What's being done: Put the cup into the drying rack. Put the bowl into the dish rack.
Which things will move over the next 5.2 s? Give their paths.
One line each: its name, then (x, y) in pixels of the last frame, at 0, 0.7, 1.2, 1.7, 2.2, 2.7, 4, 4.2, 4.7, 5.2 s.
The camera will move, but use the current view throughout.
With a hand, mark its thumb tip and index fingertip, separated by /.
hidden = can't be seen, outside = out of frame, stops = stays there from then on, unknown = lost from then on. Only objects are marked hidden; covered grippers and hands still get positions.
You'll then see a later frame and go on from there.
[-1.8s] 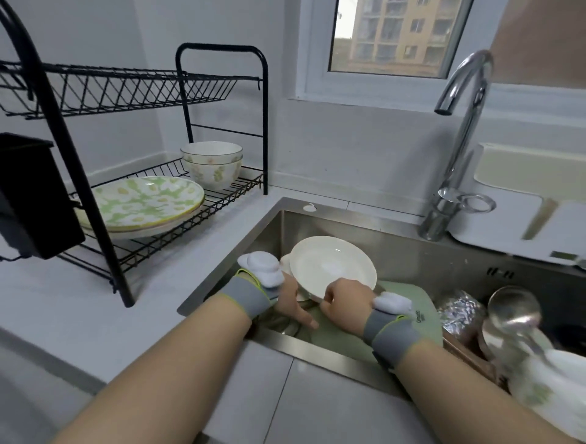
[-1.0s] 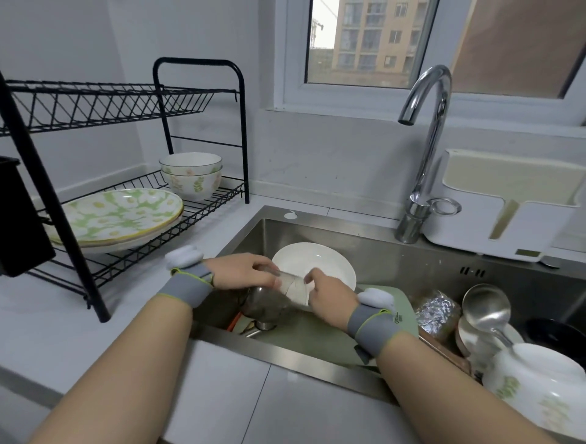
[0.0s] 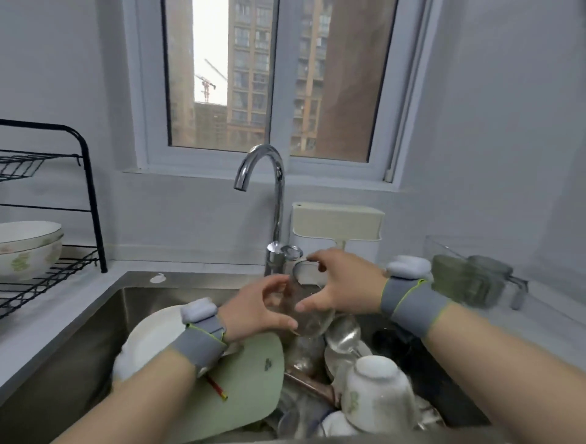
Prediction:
clear glass cup with round handle: (308, 300) (534, 280) (500, 306) (490, 307) (480, 309) stops
white bowl with green floral pattern: (377, 395) (377, 395) (377, 395) (377, 395) (377, 395) (377, 395) (391, 386) (380, 372) (360, 327) (351, 314)
left hand: (307, 330)/(300, 282) (478, 282)/(484, 258) (455, 295)/(470, 267) (461, 299)/(471, 272) (400, 291)/(411, 278) (359, 332)/(364, 324) (360, 373)/(360, 385) (356, 356)/(363, 359) (358, 330)/(344, 284) (338, 313)/(328, 306)
right hand: (292, 305)/(301, 252) (499, 264)/(528, 253) (478, 298)/(486, 292) (469, 303)/(479, 295) (450, 241)/(454, 243) (368, 329)/(370, 331) (374, 358)/(386, 370) (370, 344)/(383, 362) (379, 309)/(365, 332) (373, 310)/(364, 326)

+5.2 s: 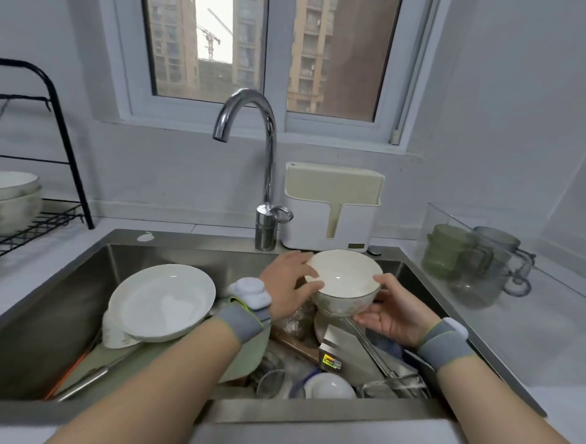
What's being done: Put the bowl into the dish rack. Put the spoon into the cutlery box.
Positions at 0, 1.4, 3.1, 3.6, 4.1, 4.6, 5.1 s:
white bowl with green floral pattern: (343, 282) (35, 159) (6, 181) stops
left hand: (328, 280)/(319, 272) outside outside outside (93, 230)/(89, 209) (196, 278)/(209, 284) (268, 296)/(280, 303)
right hand: (367, 279)/(357, 295) (62, 176)/(62, 177) (25, 192)/(41, 192) (56, 187)/(73, 206) (141, 234)/(141, 243) (242, 280)/(240, 290) (326, 295)/(321, 305)

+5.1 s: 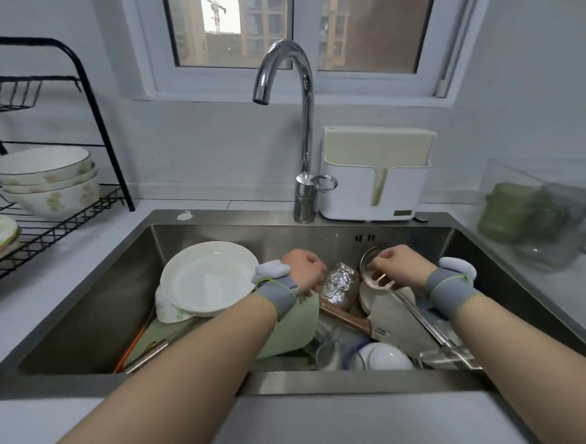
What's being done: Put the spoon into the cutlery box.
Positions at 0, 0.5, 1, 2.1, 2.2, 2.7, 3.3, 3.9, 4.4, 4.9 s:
steel ladle: (403, 298) (403, 298) (403, 298) (412, 241) (416, 232) (457, 97) (447, 72) (448, 109) (469, 122) (467, 122)
left hand: (313, 267)/(327, 273) (376, 274)/(390, 281) (367, 259)/(356, 256) (388, 192)/(385, 196) (394, 176)/(394, 179) (387, 110)/(391, 105) (364, 174)/(365, 164) (366, 173)/(365, 166) (366, 174)/(365, 166) (366, 170)/(365, 159)
right hand: (374, 264)/(369, 274) (444, 276)/(441, 290) (435, 280)/(434, 289) (421, 279)/(431, 288) (417, 271)/(438, 279) (432, 150)/(446, 149) (421, 118)/(428, 116) (421, 150)/(428, 150) (432, 152)/(440, 168) (414, 166)/(416, 164)

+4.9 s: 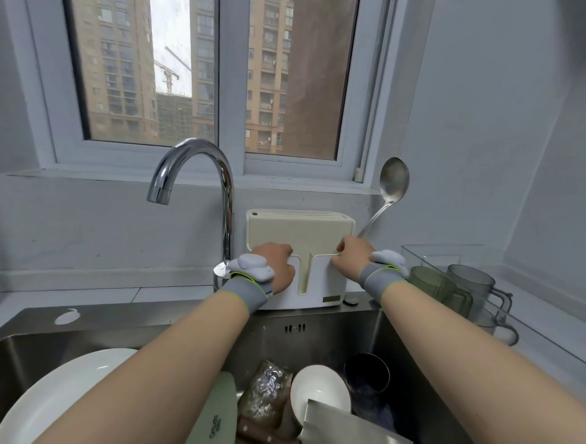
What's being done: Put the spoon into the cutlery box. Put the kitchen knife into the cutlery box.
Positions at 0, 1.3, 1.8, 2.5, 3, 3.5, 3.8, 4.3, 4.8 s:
cleaver with wooden handle: (325, 428) (325, 428) (325, 428) (330, 429) (308, 388) (322, 363) (342, 362) (351, 317) (339, 136)
left hand: (288, 260)/(289, 247) (289, 417)/(291, 408) unknown
right hand: (336, 254)/(339, 251) (324, 392)/(320, 397) (322, 412)/(322, 416) (325, 401)/(322, 415) (295, 410)/(298, 391) (310, 374)/(321, 365) (329, 357)/(335, 350) (343, 281)/(345, 258) (369, 56)/(372, 32)

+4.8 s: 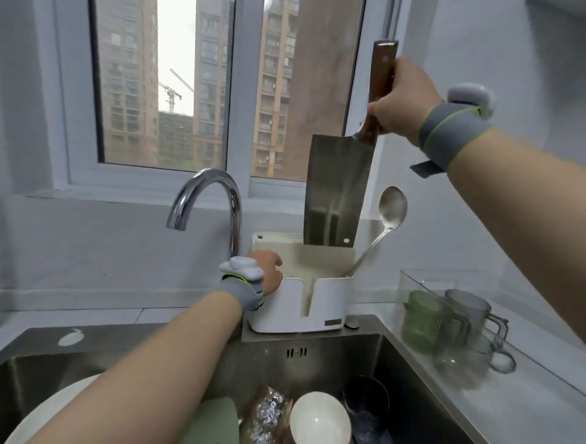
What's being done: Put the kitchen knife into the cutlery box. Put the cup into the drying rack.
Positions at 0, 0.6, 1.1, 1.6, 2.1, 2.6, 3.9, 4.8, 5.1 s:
cleaver with wooden handle: (342, 169) (315, 182) (308, 214) (309, 230) stops
left hand: (276, 266)/(278, 260) (265, 249)/(269, 251) (266, 247)/(270, 245) (265, 247)/(270, 244) (268, 254)/(270, 249) (277, 266)/(277, 253) outside outside outside
right hand: (372, 103)/(374, 83) (345, 135)/(348, 117) (326, 188)/(323, 175) (318, 222)/(315, 206) (323, 228)/(327, 217) (322, 250)/(314, 246) outside outside outside

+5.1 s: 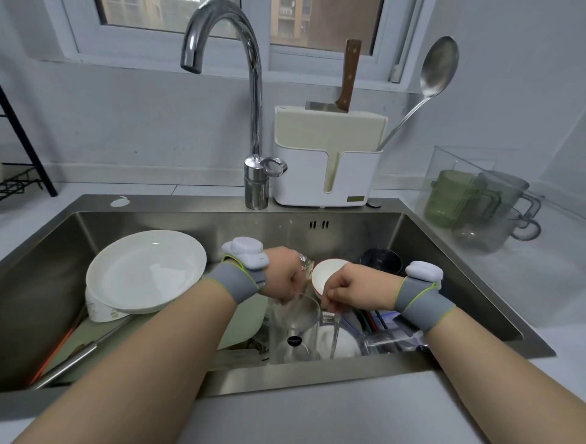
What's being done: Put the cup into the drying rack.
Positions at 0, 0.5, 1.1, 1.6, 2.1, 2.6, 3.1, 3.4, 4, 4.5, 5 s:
clear glass mug with blue sticker: (298, 328) (300, 293) (447, 128) outside (557, 212) (541, 220) stops
left hand: (287, 290)/(290, 298) (289, 250)/(295, 253) (480, 73)/(465, 42) (574, 174)/(563, 141) (532, 180)/(551, 165) (526, 186)/(548, 175) (532, 181)/(547, 181) (480, 173)/(487, 156) (346, 185)/(356, 178) (300, 254)/(298, 241) (316, 269)/(292, 249)
right hand: (329, 291)/(324, 307) (321, 277)/(321, 278) (486, 118)/(496, 123) outside (585, 200)/outside (561, 214)/(576, 223) (569, 215)/outside (565, 163)/(573, 167) (413, 177)/(414, 184) (337, 259)/(339, 260) (344, 273)/(344, 271)

